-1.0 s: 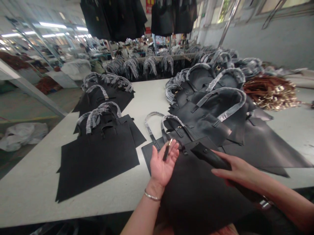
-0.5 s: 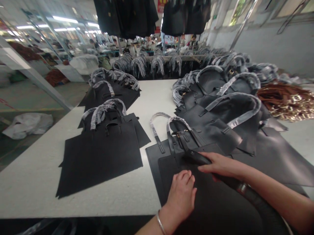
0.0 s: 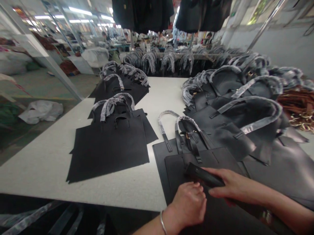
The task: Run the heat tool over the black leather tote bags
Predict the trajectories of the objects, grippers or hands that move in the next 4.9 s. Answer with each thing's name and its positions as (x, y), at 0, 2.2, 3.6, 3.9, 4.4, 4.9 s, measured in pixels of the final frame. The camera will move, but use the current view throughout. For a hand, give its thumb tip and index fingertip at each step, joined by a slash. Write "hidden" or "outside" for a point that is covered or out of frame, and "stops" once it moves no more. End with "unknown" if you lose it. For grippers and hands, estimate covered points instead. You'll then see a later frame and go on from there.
black heat tool with hose: (206, 177) (240, 185) (257, 177) (264, 189) (239, 188) (221, 177)
black leather tote panel: (211, 199) (115, 152) (112, 152) stops
left hand: (206, 202)/(206, 199) (131, 124)/(128, 117) (219, 180)/(215, 161) (219, 179)/(215, 161) (208, 194)/(210, 182) (207, 196)/(210, 191)
right hand: (212, 192)/(198, 172) (243, 193)/(239, 173) (255, 176)/(244, 166) (260, 186)/(247, 174) (242, 193)/(228, 176) (219, 181)/(210, 165)

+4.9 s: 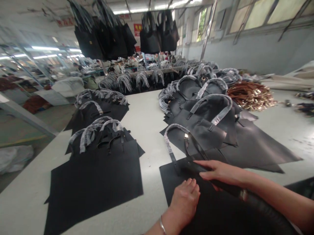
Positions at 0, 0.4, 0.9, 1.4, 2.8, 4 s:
black heat tool with hose: (201, 170) (183, 170) (174, 168) (168, 163) (307, 187) (276, 168)
black leather tote panel: (206, 202) (206, 202) (206, 202) (206, 202) (188, 194) (216, 147)
left hand: (198, 194)/(200, 187) (199, 193)/(198, 193) (199, 194)/(198, 190) (198, 194)/(197, 191) (155, 163)/(151, 165) (247, 165)/(251, 156)
right hand: (198, 175)/(192, 163) (179, 177)/(172, 169) (168, 172)/(166, 172) (161, 163)/(159, 158) (305, 195)/(298, 178) (274, 178)/(273, 172)

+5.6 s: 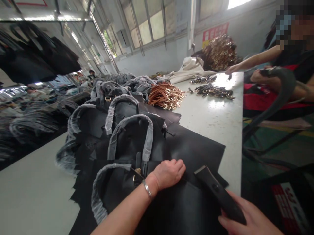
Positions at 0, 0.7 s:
black leather tote panel: (167, 212) outside
left hand: (183, 172)/(182, 172) (184, 204)/(180, 185)

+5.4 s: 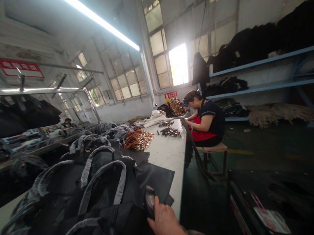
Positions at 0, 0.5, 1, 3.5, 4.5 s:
black heat tool with hose: (151, 204) (151, 205) outside outside outside
right hand: (151, 221)/(156, 198) (152, 223)/(156, 198) outside/(151, 227) outside outside

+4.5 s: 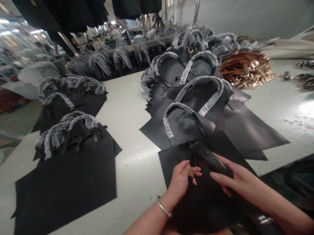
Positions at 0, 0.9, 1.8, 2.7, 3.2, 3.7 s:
black heat tool with hose: (211, 161) (237, 152) (225, 149) (234, 156) (233, 156) (231, 157)
black leather tote panel: (206, 183) (205, 174) (216, 172) (202, 172) (197, 155) (200, 144)
left hand: (194, 163)/(198, 164) (170, 151)/(173, 154) (181, 132)/(179, 126) (200, 132)/(201, 135) (202, 136)/(202, 139) (200, 133)/(191, 130)
right hand: (212, 174)/(210, 156) (236, 157)/(236, 149) (227, 160)/(226, 144) (234, 165)/(234, 147) (237, 171)/(237, 148) (234, 172)/(233, 148)

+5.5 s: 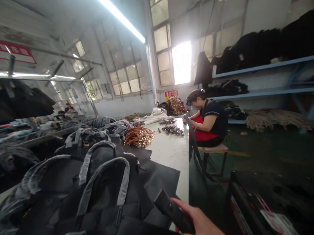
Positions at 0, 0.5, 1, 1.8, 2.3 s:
black heat tool with hose: (174, 212) (200, 216) (227, 219) outside outside

